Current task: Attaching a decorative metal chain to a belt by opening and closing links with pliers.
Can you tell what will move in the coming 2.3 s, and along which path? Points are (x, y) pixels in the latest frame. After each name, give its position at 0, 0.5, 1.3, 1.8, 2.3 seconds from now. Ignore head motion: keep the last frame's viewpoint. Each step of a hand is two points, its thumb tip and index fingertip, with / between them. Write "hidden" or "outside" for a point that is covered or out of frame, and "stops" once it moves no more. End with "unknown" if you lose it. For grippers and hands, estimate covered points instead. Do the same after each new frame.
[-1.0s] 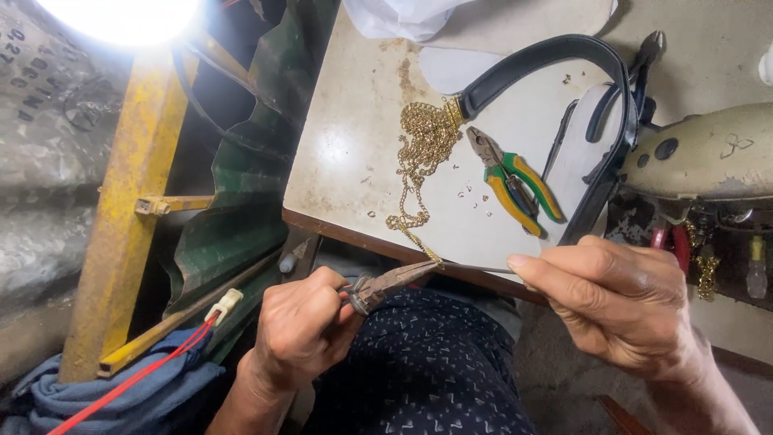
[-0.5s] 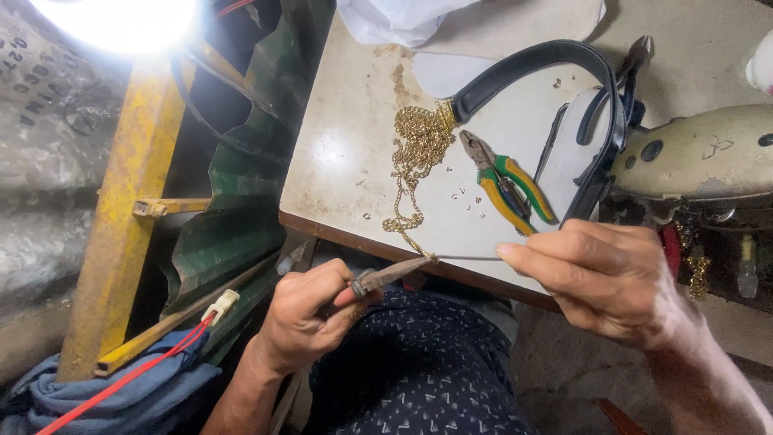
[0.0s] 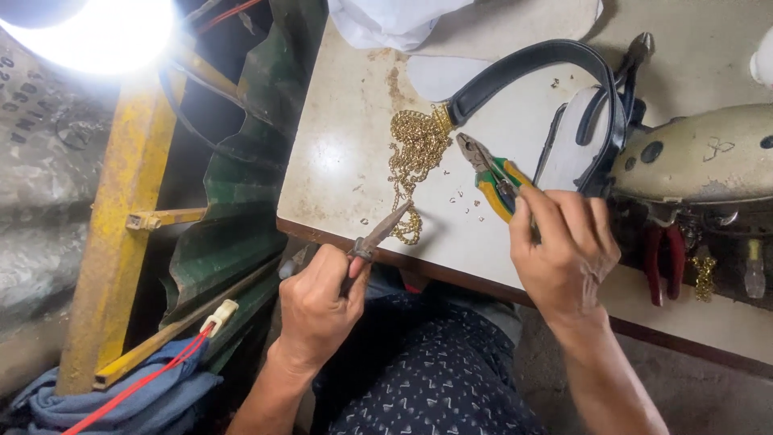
needle-nose pliers: (365, 248) (374, 256) (374, 261) (358, 264) (349, 293)
left hand: (356, 255)/(344, 282) (370, 275)/(345, 298) (381, 290)/(349, 310) (371, 295)/(349, 312) (366, 305)/(370, 297)
right hand: (525, 191)/(524, 186) (432, 236)/(432, 200) (428, 223)/(434, 214) (439, 230)/(441, 219) (441, 245)/(441, 235)

